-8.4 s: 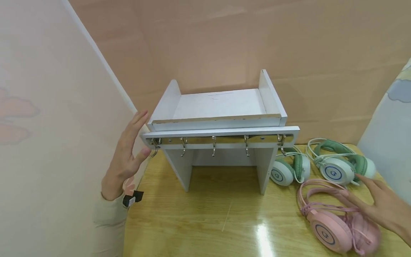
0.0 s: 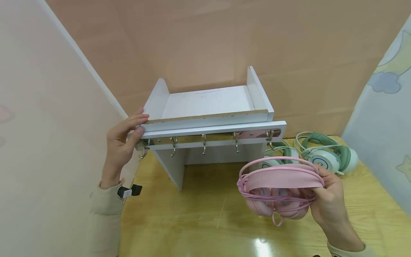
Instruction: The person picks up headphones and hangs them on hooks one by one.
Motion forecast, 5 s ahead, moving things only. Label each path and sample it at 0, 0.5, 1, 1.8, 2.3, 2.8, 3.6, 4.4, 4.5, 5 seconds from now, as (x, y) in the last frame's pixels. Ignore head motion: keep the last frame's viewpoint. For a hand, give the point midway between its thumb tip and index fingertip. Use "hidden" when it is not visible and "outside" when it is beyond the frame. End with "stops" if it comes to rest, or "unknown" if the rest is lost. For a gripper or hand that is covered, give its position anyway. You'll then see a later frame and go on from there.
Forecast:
pink headphones: (279, 190) (264, 191) (248, 192) (229, 188) (219, 187) (207, 186) (189, 185) (173, 182) (171, 181) (166, 181)
right hand: (309, 171) (291, 178) (274, 186) (255, 183) (246, 180) (231, 180) (211, 181) (190, 177) (189, 176) (181, 176)

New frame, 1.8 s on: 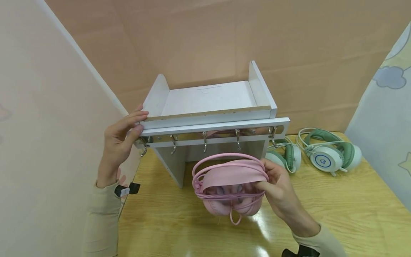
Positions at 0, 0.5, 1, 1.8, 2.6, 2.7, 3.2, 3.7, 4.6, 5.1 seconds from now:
pink headphones: (231, 186) (221, 185) (208, 185) (190, 184) (174, 181) (171, 180) (166, 180) (164, 179) (160, 179) (159, 179)
right hand: (257, 181) (248, 179) (233, 178) (212, 179) (190, 175) (189, 174) (181, 174) (176, 174) (171, 173) (170, 173)

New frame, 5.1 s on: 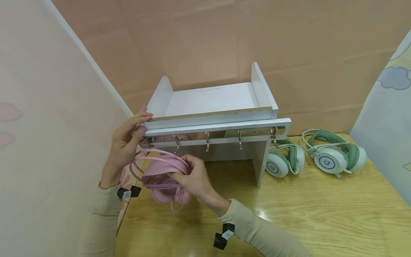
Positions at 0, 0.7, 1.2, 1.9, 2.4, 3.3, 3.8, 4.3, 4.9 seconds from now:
right hand: (173, 172) (173, 171) (172, 171) (174, 169) (182, 167) (210, 171) (234, 165) (256, 160) (277, 155)

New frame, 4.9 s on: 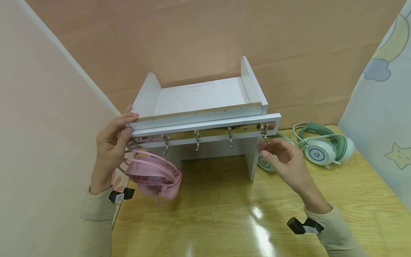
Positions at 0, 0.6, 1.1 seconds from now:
right hand: (268, 151) (279, 139) (283, 129)

